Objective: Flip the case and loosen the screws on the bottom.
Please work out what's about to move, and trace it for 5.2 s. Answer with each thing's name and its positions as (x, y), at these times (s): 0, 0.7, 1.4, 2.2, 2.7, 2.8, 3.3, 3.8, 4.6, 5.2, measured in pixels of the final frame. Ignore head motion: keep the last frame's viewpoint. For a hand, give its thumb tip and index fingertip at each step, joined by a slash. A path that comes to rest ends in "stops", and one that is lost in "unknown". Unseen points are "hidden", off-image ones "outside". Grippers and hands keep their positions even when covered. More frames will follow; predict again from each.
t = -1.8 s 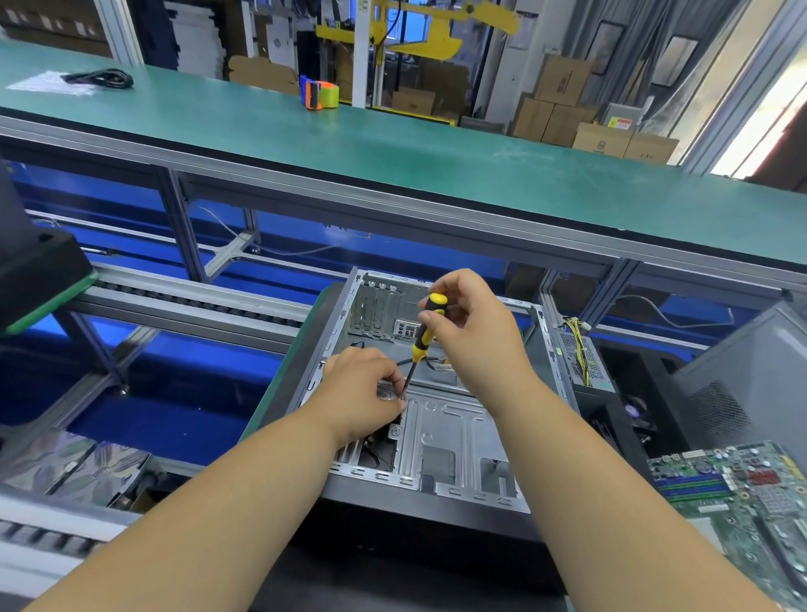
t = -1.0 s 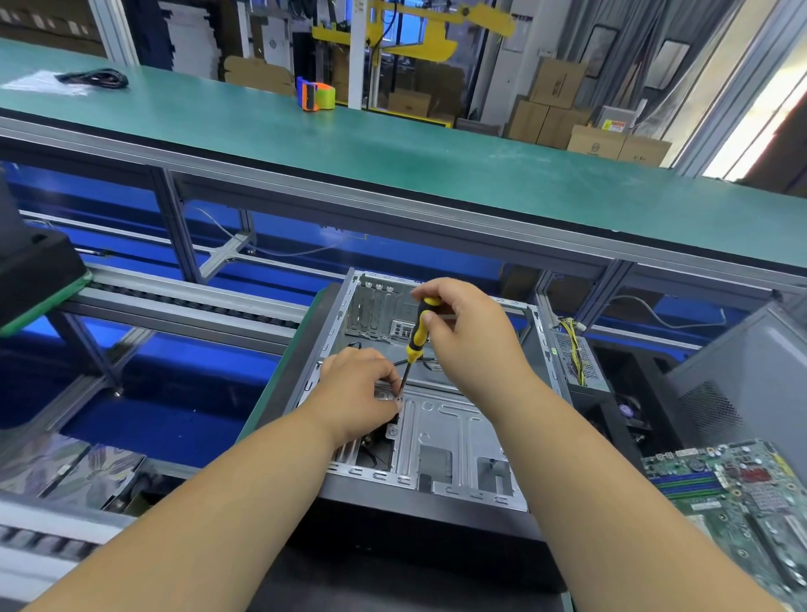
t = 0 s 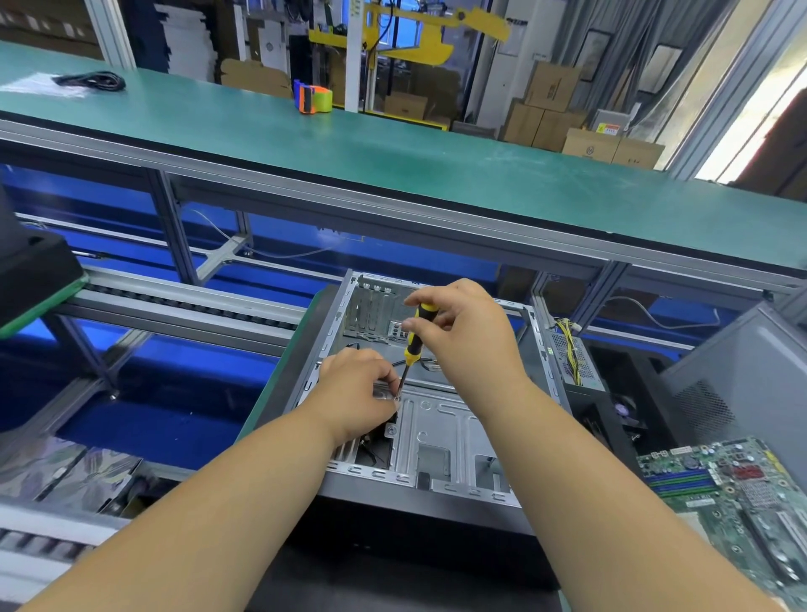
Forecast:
right hand: (403, 319)/(403, 299) (397, 324)/(395, 307) (406, 315)/(408, 295) (409, 315)/(402, 302) (405, 317)/(427, 310) (403, 314)/(425, 307) (418, 317)/(403, 300) (415, 318)/(413, 298) (429, 314)/(408, 282) (424, 318)/(404, 287)

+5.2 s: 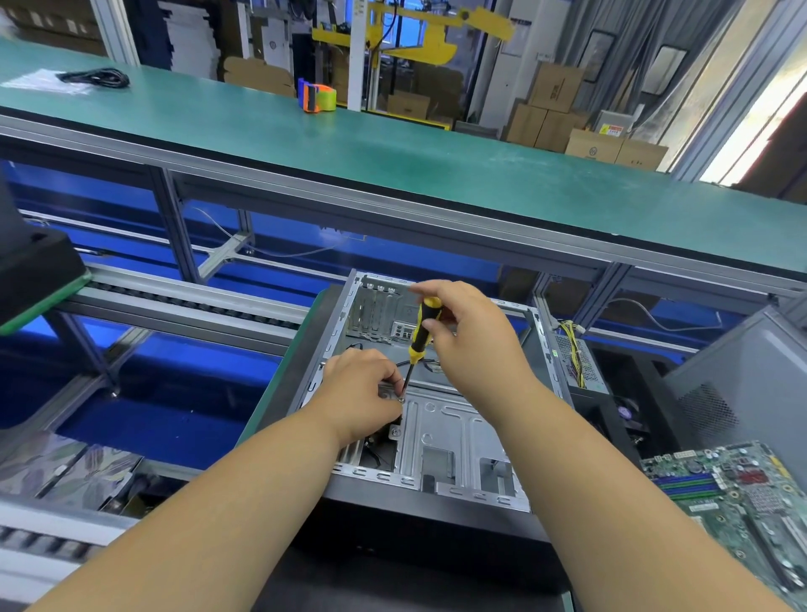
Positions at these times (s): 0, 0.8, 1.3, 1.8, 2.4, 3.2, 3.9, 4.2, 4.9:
yellow and black screwdriver: (420, 339) (418, 340) (415, 345) (418, 344) (417, 341) (481, 321) (802, 413) outside (576, 353)
left hand: (396, 400)/(400, 397) (396, 401)/(400, 399) (409, 398)/(400, 397) (412, 395)/(405, 390) (406, 398)/(407, 395) (419, 373)/(426, 373) (674, 491)/(669, 484) (675, 504)/(672, 499) (468, 398)/(481, 402)
right hand: (430, 320)/(410, 288) (429, 323)/(408, 290) (401, 327)/(403, 302) (414, 327)/(408, 294) (418, 332)/(403, 296) (493, 299)/(491, 299) (801, 398)/(792, 407) outside/(800, 417) (572, 336)/(574, 348)

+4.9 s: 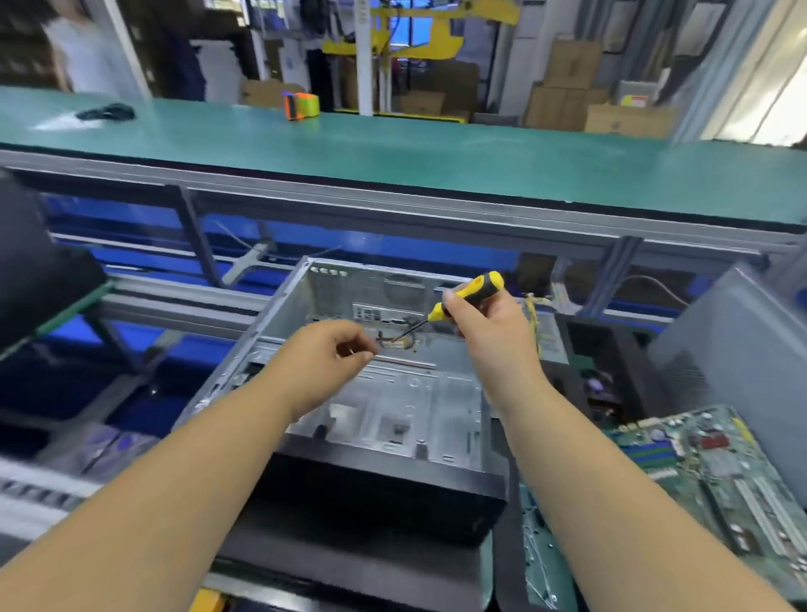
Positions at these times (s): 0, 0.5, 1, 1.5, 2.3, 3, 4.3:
yellow and black screwdriver: (451, 305) (339, 329) (320, 339) (299, 331) (293, 326) (297, 331) (278, 337)
left hand: (369, 355)/(375, 357) (295, 392)/(315, 382) (304, 390)/(314, 385) (306, 389)/(310, 384) (322, 379)/(326, 382) (319, 387)/(325, 384) (315, 391)/(311, 389)
right hand: (447, 290)/(449, 300) (331, 311)/(339, 327) (308, 327)/(319, 339) (287, 325)/(298, 332) (278, 301)/(300, 293) (288, 300)/(303, 299) (277, 315)/(264, 303)

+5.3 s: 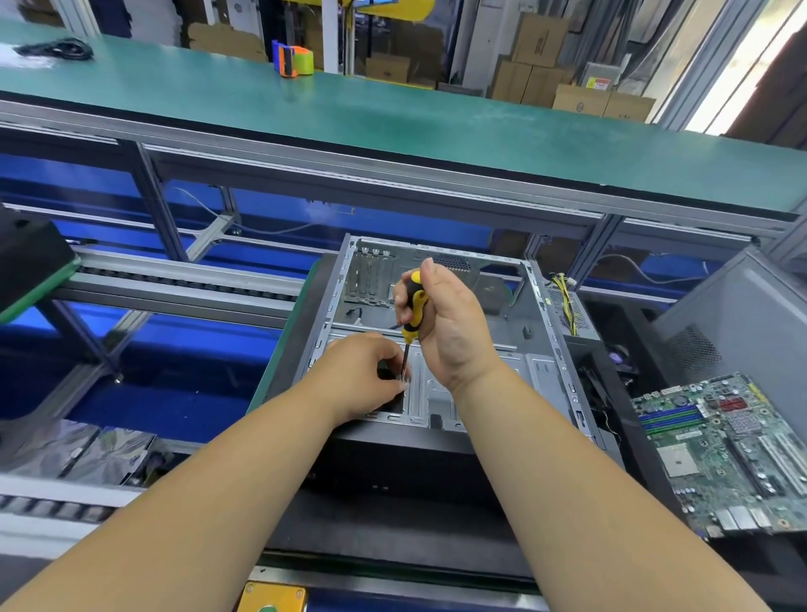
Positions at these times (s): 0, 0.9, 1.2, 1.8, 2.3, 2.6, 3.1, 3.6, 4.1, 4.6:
right hand: (421, 262)/(405, 281) (417, 258)/(398, 286) (416, 255)/(408, 288) (421, 260)/(413, 297) (421, 255)/(416, 286) (414, 249)/(396, 287) (415, 258)/(406, 288) (423, 256)/(411, 291) (420, 254)/(403, 290) (414, 264)/(408, 286)

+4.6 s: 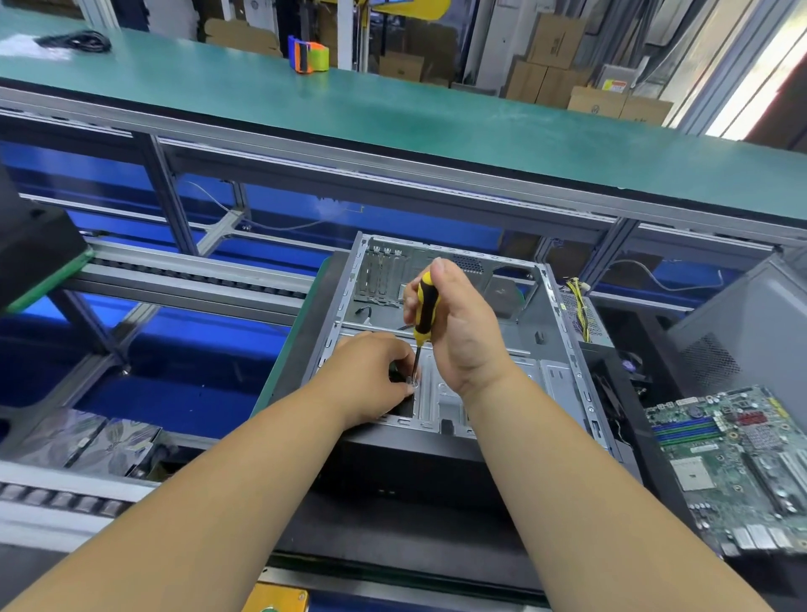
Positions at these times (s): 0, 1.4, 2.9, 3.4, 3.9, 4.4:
right hand: (429, 266)/(422, 288) (436, 265)/(423, 288) (445, 264)/(427, 286) (433, 261)/(413, 291) (445, 266)/(432, 288) (449, 259)/(421, 285)

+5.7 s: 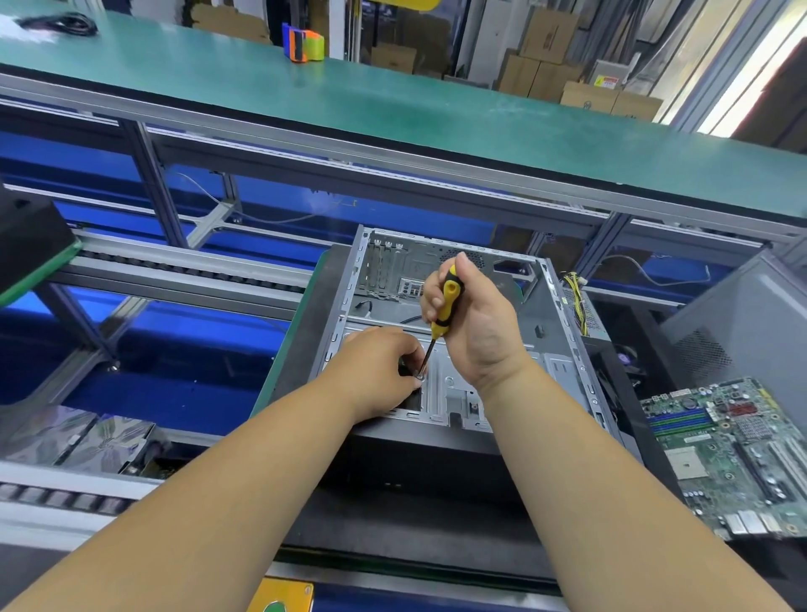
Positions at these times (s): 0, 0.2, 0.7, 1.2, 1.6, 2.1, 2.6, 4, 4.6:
yellow and black screwdriver: (441, 318) (440, 316) (437, 318) (430, 317) (434, 315) (440, 311) (470, 310) (778, 351) (649, 317)
left hand: (421, 377)/(419, 370) (420, 377)/(418, 370) (420, 378)/(416, 371) (421, 376)/(417, 369) (423, 375)/(418, 369) (426, 366)/(418, 368) (410, 345)/(421, 345) (705, 424)/(710, 423) (595, 380)/(602, 385)
right hand: (453, 259)/(443, 283) (451, 258)/(439, 283) (459, 250)/(428, 285) (437, 261)/(417, 283) (456, 254)/(421, 285) (436, 268)/(428, 285) (499, 262)/(488, 292) outside/(794, 347) (680, 299)/(663, 312)

